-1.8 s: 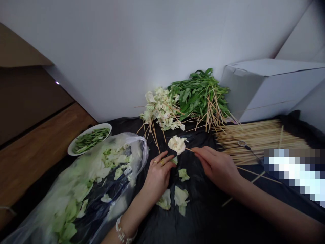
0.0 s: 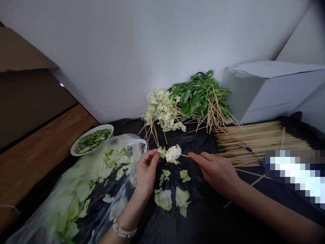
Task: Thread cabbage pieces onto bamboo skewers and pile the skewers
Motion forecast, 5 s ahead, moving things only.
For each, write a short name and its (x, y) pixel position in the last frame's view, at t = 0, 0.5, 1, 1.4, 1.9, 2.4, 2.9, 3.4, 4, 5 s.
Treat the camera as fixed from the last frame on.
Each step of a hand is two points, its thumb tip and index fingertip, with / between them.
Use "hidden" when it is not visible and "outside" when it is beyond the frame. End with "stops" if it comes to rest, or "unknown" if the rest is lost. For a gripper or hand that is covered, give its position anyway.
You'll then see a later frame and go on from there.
bamboo skewer loaded with cabbage: (179, 155) (178, 156) (178, 157) (176, 158) (172, 140) (245, 43) (154, 94) (137, 109) (137, 109) hidden
small pale green cabbage piece: (161, 152) (163, 153) (167, 154) (165, 156) (159, 145) hidden hidden hidden hidden hidden
left hand: (160, 154)/(159, 151) (163, 155)/(162, 153) (165, 157)/(164, 150) (162, 155)/(163, 155) (153, 154)/(149, 148) (217, 236)/(205, 227) (215, 234)/(207, 225) (215, 231)/(206, 223) (215, 231)/(207, 223) (213, 227)/(209, 220)
right hand: (198, 161)/(188, 155) (198, 163)/(188, 155) (198, 163)/(187, 156) (197, 164)/(187, 158) (219, 138)/(213, 136) (227, 113)/(225, 120) (172, 109)/(167, 105) (182, 109)/(182, 112) (145, 102)/(144, 105) unknown

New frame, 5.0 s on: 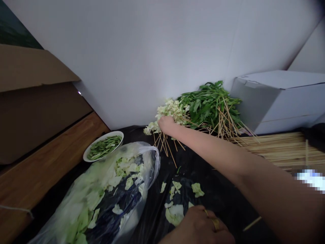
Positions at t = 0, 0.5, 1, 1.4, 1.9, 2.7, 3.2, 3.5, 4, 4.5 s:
bamboo skewer loaded with cabbage: hidden hidden (157, 114) (155, 119) (157, 124) stops
bamboo skewer: hidden hidden hidden hidden hidden (216, 165) (213, 167) (211, 168) (205, 191) (202, 175)
square light green cabbage piece: (198, 190) (198, 190) (198, 190) (198, 190) (198, 190) (198, 190) (200, 189) (199, 189) (188, 174) (183, 167)
left hand: outside outside/(228, 242) outside/(225, 242) outside outside (186, 179)/(190, 178) (196, 191)/(199, 182) (195, 192)/(198, 188) (190, 177)/(184, 166) (184, 171)/(180, 164)

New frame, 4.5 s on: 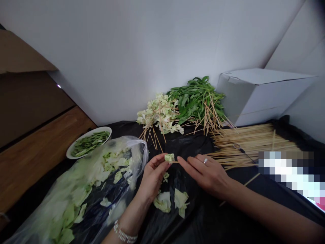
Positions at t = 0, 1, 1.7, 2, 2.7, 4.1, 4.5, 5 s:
bamboo skewer: (186, 163) (187, 162) (188, 162) (188, 163) (185, 156) (178, 169) (184, 156) (183, 158)
square light green cabbage piece: (169, 158) (167, 156) (173, 160) (174, 160) (180, 155) (173, 168) (179, 156) (179, 158)
long pale cabbage piece: (180, 200) (180, 200) (180, 200) (180, 200) (182, 199) (183, 176) (162, 155) (157, 153)
left hand: (170, 162)/(167, 156) (169, 162)/(164, 159) (176, 166)/(171, 161) (175, 166)/(171, 161) (186, 202)/(183, 187) (186, 179)/(180, 170) (163, 158)/(158, 153) (160, 157)/(154, 153)
right hand: (191, 171)/(179, 161) (193, 167)/(181, 159) (193, 168)/(182, 159) (192, 168)/(183, 159) (198, 161)/(188, 154) (192, 172)/(180, 165) (195, 161)/(187, 155) (196, 162)/(186, 157)

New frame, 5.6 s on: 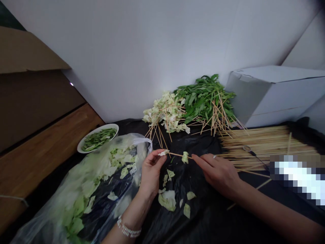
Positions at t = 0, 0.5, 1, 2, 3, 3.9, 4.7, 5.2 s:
bamboo skewer: (189, 157) (190, 158) (191, 159) (193, 155) (195, 153) (191, 172) (195, 164) (193, 160)
square light green cabbage piece: (185, 157) (186, 158) (186, 158) (190, 154) (191, 153) (185, 170) (190, 165) (189, 159)
long pale cabbage piece: (164, 153) (167, 153) (169, 154) (181, 153) (182, 150) (177, 168) (183, 163) (181, 157)
broad whitish cabbage piece: (167, 200) (167, 200) (167, 200) (167, 200) (185, 172) (180, 170) (179, 162) (167, 154)
left hand: (167, 156)/(164, 151) (169, 156)/(167, 150) (171, 158)/(169, 152) (174, 159)/(174, 156) (181, 165)/(181, 160) (191, 175)/(183, 166) (188, 175)/(184, 162) (171, 157)/(169, 157)
right hand: (203, 162)/(193, 157) (204, 164)/(193, 158) (202, 164)/(192, 160) (203, 159)/(196, 156) (200, 157)/(195, 158) (194, 176)/(198, 178) (196, 166)/(192, 164) (196, 164)/(193, 159)

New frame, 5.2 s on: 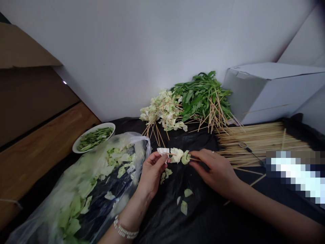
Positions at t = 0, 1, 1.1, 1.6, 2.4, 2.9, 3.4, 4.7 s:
bamboo skewer: (189, 158) (187, 157) (187, 157) (189, 158) (191, 151) (190, 153) (191, 151) (188, 158)
square light green cabbage piece: (186, 157) (184, 156) (184, 156) (185, 156) (189, 149) (187, 152) (188, 150) (184, 158)
long pale cabbage piece: (178, 155) (176, 155) (176, 155) (176, 156) (181, 147) (179, 150) (180, 147) (176, 155)
broad whitish cabbage piece: (164, 152) (163, 150) (163, 150) (166, 151) (176, 146) (174, 149) (175, 145) (172, 154)
thin pale cabbage scrap: hidden hidden hidden hidden (175, 158) (176, 163) (169, 151) (165, 152)
left hand: (168, 155)/(166, 155) (165, 153)/(162, 150) (166, 154)/(163, 150) (167, 156)/(168, 149) (172, 162)/(173, 156) (174, 167)/(175, 162) (167, 154)/(165, 148) (164, 152)/(163, 152)
right hand: (193, 162)/(190, 156) (195, 161)/(188, 157) (196, 160)/(188, 157) (196, 162)/(189, 160) (199, 154)/(194, 152) (198, 157)/(192, 155) (199, 156)/(191, 152) (195, 161)/(188, 159)

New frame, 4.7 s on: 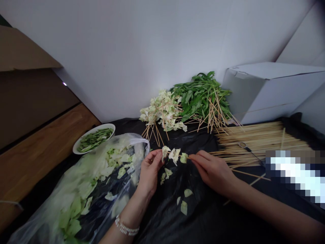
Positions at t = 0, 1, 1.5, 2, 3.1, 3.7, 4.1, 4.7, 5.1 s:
square light green cabbage piece: (184, 158) (184, 159) (185, 159) (184, 160) (188, 152) stops
long pale cabbage piece: (175, 155) (176, 156) (176, 156) (176, 158) (180, 149) stops
broad whitish cabbage piece: (172, 155) (172, 155) (172, 155) (172, 156) (175, 147) stops
thin pale cabbage scrap: (165, 152) (167, 153) (169, 155) (170, 158) (173, 151) stops
left hand: (163, 152)/(163, 153) (165, 155)/(163, 153) (168, 156)/(165, 155) (170, 158)/(167, 156) (192, 199)/(195, 198) (185, 217)/(188, 207) (184, 214)/(193, 214) (170, 171)/(171, 169) (167, 171)/(169, 172)
right hand: (194, 162)/(188, 159) (195, 163)/(189, 164) (195, 162)/(191, 165) (195, 163)/(191, 167) (197, 156)/(192, 155) stops

